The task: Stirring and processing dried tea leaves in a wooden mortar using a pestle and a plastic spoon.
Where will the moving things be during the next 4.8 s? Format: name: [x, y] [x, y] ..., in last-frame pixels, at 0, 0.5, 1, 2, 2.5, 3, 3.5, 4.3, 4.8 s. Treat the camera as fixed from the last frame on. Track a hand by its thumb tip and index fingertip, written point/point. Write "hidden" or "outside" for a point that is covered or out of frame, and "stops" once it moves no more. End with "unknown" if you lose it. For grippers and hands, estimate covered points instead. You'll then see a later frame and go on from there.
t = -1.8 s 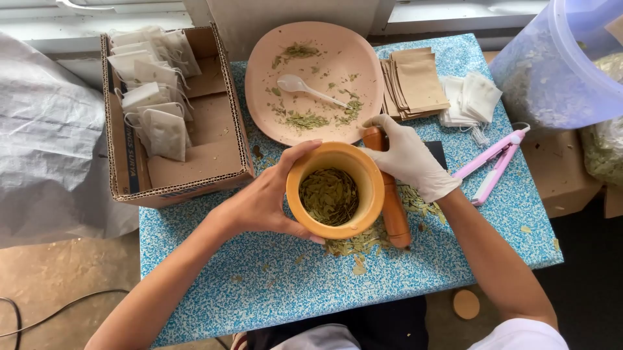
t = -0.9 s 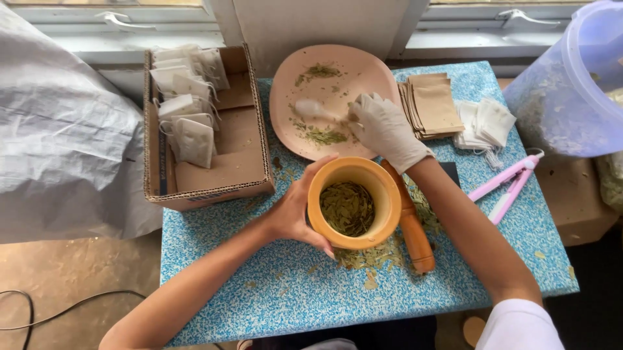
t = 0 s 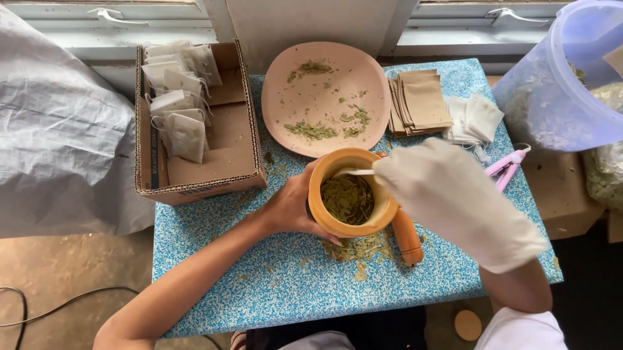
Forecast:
white plastic spoon: [364, 172] [360, 183] [362, 185] [363, 186] [366, 190] [366, 179] [376, 165] [378, 97] [373, 90]
right hand: [392, 175]/[393, 184] [395, 184]/[399, 197] [379, 177]/[371, 184] [376, 180]/[394, 193] [378, 179]/[383, 195] [381, 160]/[381, 171] [398, 142]/[396, 159] [402, 83]/[399, 101] [418, 84]/[397, 83]

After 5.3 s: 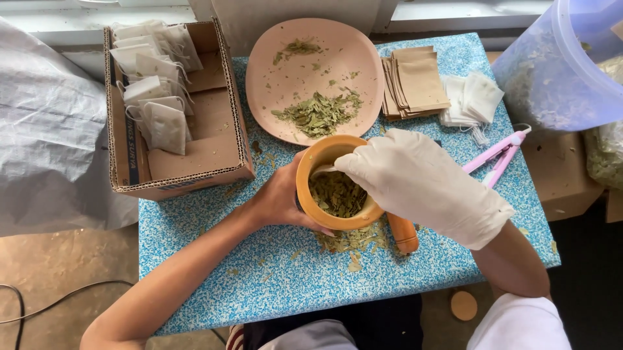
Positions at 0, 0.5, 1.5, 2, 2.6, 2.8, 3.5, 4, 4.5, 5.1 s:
white plastic spoon: [329, 169] [345, 160] [359, 180] [351, 180] [352, 165] [357, 153] [377, 129] [375, 74] [368, 61] [336, 161]
left hand: [327, 235]/[328, 152] [329, 232]/[331, 148] [325, 231]/[326, 148] [325, 231]/[326, 148] [329, 230]/[324, 144] stops
right hand: [359, 168]/[355, 173] [374, 162]/[364, 160] [383, 176]/[393, 189] [355, 164]/[361, 184] [367, 134]/[370, 155] [372, 122]/[382, 147] [408, 88]/[399, 114] [408, 54]/[395, 64] [406, 58]/[386, 53] [353, 155]/[341, 157]

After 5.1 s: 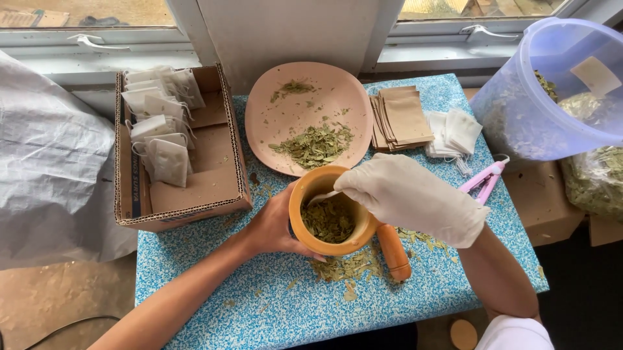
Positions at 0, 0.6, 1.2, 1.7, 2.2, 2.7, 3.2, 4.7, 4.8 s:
white plastic spoon: [330, 194] [351, 209] [348, 210] [349, 201] [351, 197] [350, 191] [355, 180] [352, 184] [338, 184]
right hand: [345, 189]/[334, 191] [365, 194]/[354, 201] [362, 187]/[344, 198] [363, 170]/[350, 187] [363, 168]/[358, 189] [366, 161]/[371, 182] [375, 147]/[380, 166] [387, 174]/[369, 170] [361, 180]/[356, 182]

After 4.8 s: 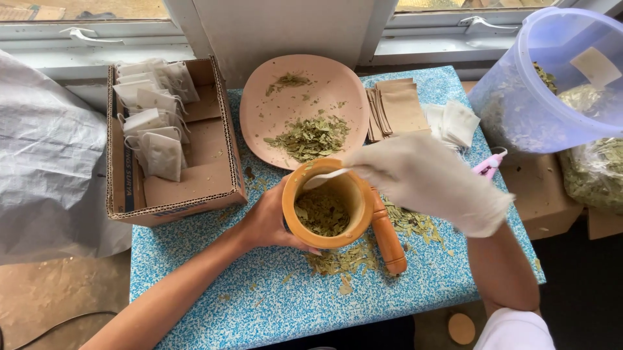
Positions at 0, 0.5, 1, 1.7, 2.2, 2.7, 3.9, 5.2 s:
white plastic spoon: [330, 175] [336, 209] [342, 210] [338, 191] [346, 171] [355, 115] [329, 216] [349, 151]
right hand: [354, 171]/[348, 173] [350, 198]/[338, 202] [355, 194]/[348, 206] [353, 158]/[350, 180] [367, 133]/[370, 154] [392, 85]/[376, 101] [345, 212]/[360, 220] [376, 111]/[371, 133]

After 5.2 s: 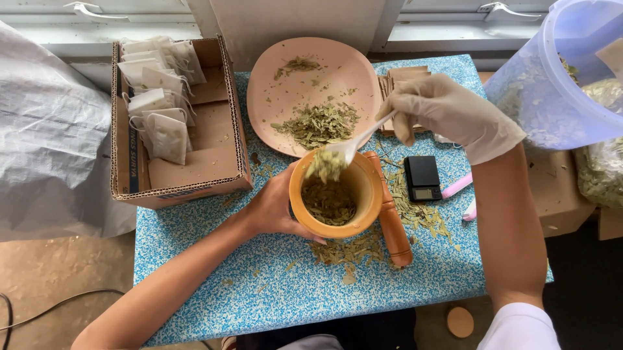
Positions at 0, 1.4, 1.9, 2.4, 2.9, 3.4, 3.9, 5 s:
white plastic spoon: [359, 139] [320, 187] [326, 185] [344, 187] [354, 200] [337, 188] [342, 163] [352, 91]
wooden mortar: [336, 193] [336, 198] [334, 193] [335, 191] [338, 198] [334, 182] stops
left hand: [321, 239]/[317, 155] [326, 227]/[313, 160] [323, 227]/[310, 158] [324, 227]/[312, 157] [326, 227]/[315, 161] [327, 233]/[310, 153] [328, 233]/[309, 148] [322, 231]/[307, 147]
right hand: [389, 98]/[383, 121] [350, 190]/[338, 185] [366, 193]/[346, 189] [386, 198]/[351, 187] [370, 204]/[388, 218] [347, 171]/[339, 190] [361, 131]/[363, 156] [382, 87]/[370, 89]

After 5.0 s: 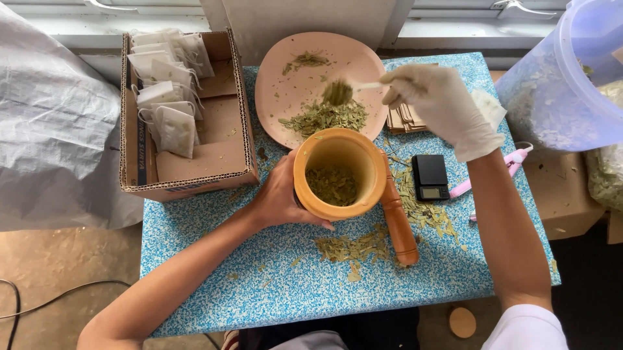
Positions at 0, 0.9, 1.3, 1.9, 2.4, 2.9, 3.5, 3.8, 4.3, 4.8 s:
white plastic spoon: [362, 87] [334, 180] [356, 178] [347, 184] [351, 158] [379, 95] [379, 80] [353, 157] [340, 181] [347, 185]
wooden mortar: [340, 175] [339, 180] [341, 179] [341, 179] [340, 175] [340, 173] [338, 175] [343, 187] [340, 184] [341, 189]
left hand: [328, 227]/[315, 142] [328, 228]/[318, 150] [330, 227]/[317, 150] [334, 229]/[319, 153] [334, 227]/[316, 148] [330, 224]/[314, 141] [331, 224]/[318, 143] [343, 221]/[338, 151] [331, 218]/[317, 152] [333, 220]/[319, 156]
right hand: [393, 83]/[380, 84] [362, 181]/[343, 179] [383, 181]/[356, 178] [365, 163]/[355, 179] [373, 122]/[382, 150] [422, 73]/[401, 86] [420, 70]/[406, 70] [384, 157]/[367, 150] [365, 189]/[349, 179] [371, 188]/[360, 180]

